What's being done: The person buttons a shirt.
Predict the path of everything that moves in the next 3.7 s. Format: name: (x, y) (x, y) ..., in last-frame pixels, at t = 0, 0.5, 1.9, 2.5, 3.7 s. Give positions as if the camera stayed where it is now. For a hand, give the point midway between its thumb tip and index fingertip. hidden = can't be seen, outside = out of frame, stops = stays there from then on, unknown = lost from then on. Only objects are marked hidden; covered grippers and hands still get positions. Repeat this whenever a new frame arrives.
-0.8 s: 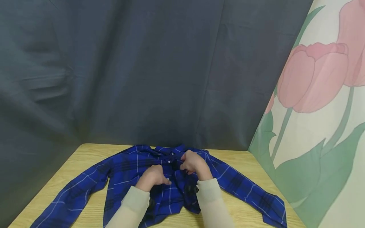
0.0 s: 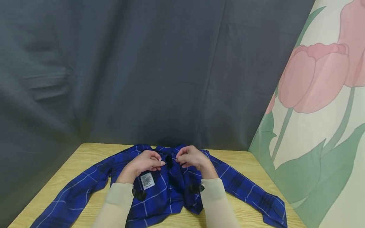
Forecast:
right hand: (180, 160) (175, 166) (169, 156) stops

